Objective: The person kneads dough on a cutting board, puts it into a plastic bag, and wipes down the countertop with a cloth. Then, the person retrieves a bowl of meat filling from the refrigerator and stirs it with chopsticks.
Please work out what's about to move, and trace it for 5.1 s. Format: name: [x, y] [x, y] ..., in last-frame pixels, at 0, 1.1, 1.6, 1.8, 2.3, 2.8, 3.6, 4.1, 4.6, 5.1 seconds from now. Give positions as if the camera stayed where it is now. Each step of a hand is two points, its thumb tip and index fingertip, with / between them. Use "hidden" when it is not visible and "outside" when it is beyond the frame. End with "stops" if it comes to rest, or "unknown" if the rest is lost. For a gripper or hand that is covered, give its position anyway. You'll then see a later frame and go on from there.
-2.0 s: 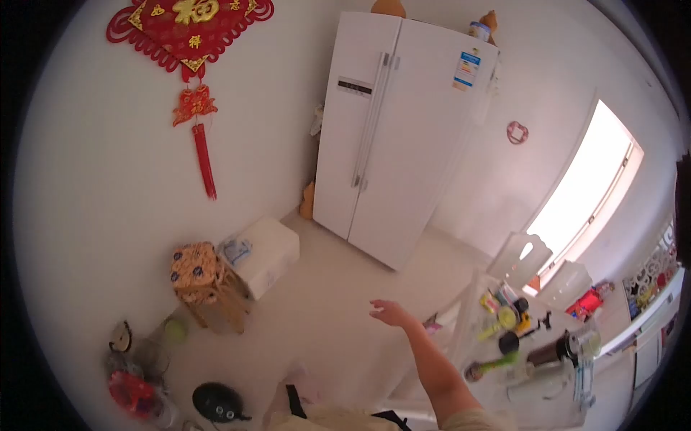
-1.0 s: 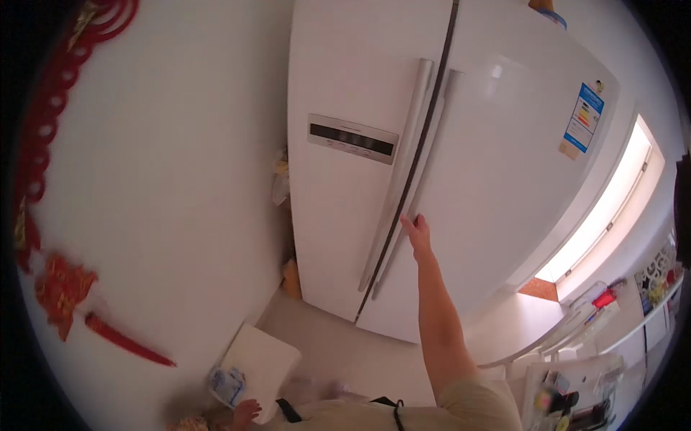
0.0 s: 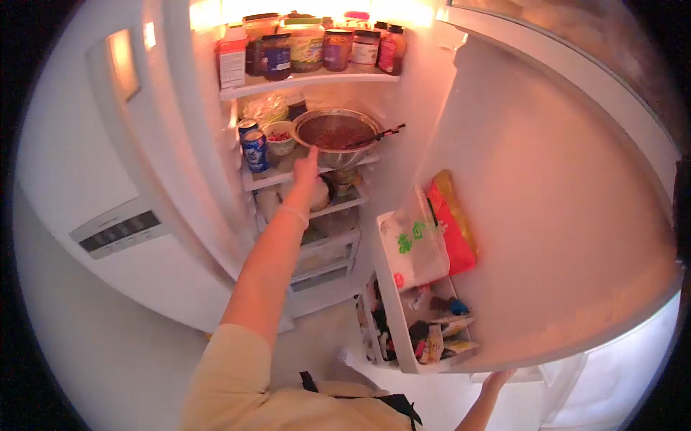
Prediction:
white right refrigerator door: [551, 205] [516, 296] [531, 408] [531, 408] hidden hidden hidden hidden hidden hidden
steel bowl of meat filling: [337, 135] [332, 420] outside outside outside hidden hidden hidden hidden hidden
black chopsticks with pink bands: [378, 136] outside outside outside hidden hidden hidden hidden hidden hidden
left hand: [319, 153]/[317, 161] outside outside outside outside unknown
right hand: [510, 357]/[512, 349] [495, 361]/[496, 348] outside outside unknown

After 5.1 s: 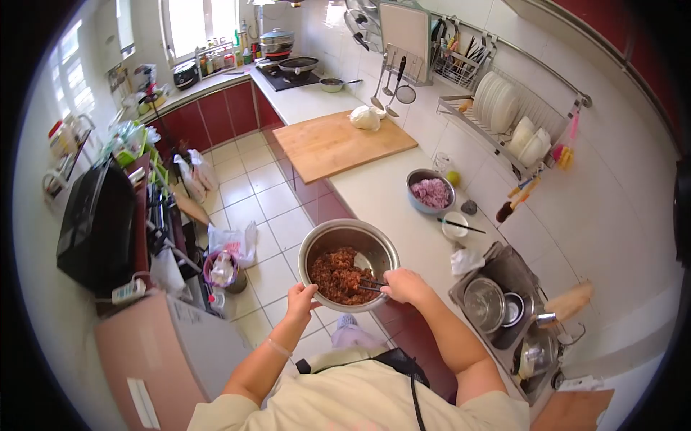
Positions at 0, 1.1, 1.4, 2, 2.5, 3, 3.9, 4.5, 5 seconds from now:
steel bowl of meat filling: [349, 265] [363, 162] [364, 162] [364, 160] stops
black chopsticks with pink bands: [376, 286] [385, 170] [374, 168] [371, 163] [375, 176] [375, 168] [364, 164] [370, 180] [367, 157]
left hand: [315, 286]/[318, 284] [345, 149]/[342, 159] [347, 151]/[340, 158] [345, 149]/[339, 156] stops
right hand: [383, 288]/[390, 284] [386, 171]/[387, 173] [376, 167]/[378, 170] [372, 165]/[373, 168] [378, 173]/[379, 178] [375, 169]/[378, 174] [363, 168]/[365, 174] [373, 175]/[376, 180] [369, 158]/[371, 164]

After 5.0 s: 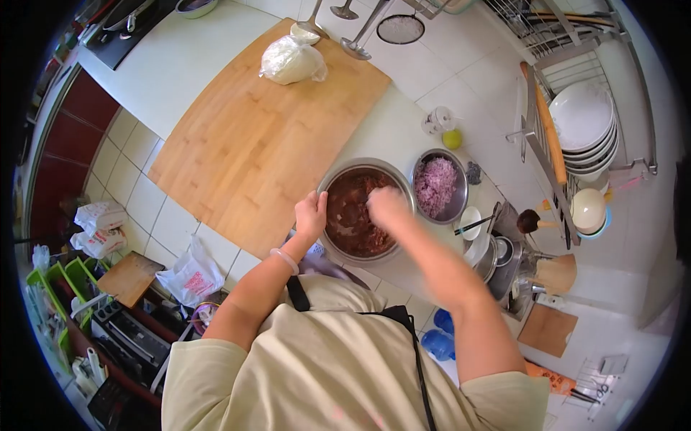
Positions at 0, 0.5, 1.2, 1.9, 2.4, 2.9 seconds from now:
black chopsticks with pink bands: [374, 201] [402, 226] [401, 198] [363, 230] [390, 221] [390, 233]
right hand: [382, 211]/[384, 213] [400, 227]/[403, 228] [405, 208]/[407, 209] [368, 223]/[370, 224] [390, 218]/[394, 220] [389, 230]/[394, 230]

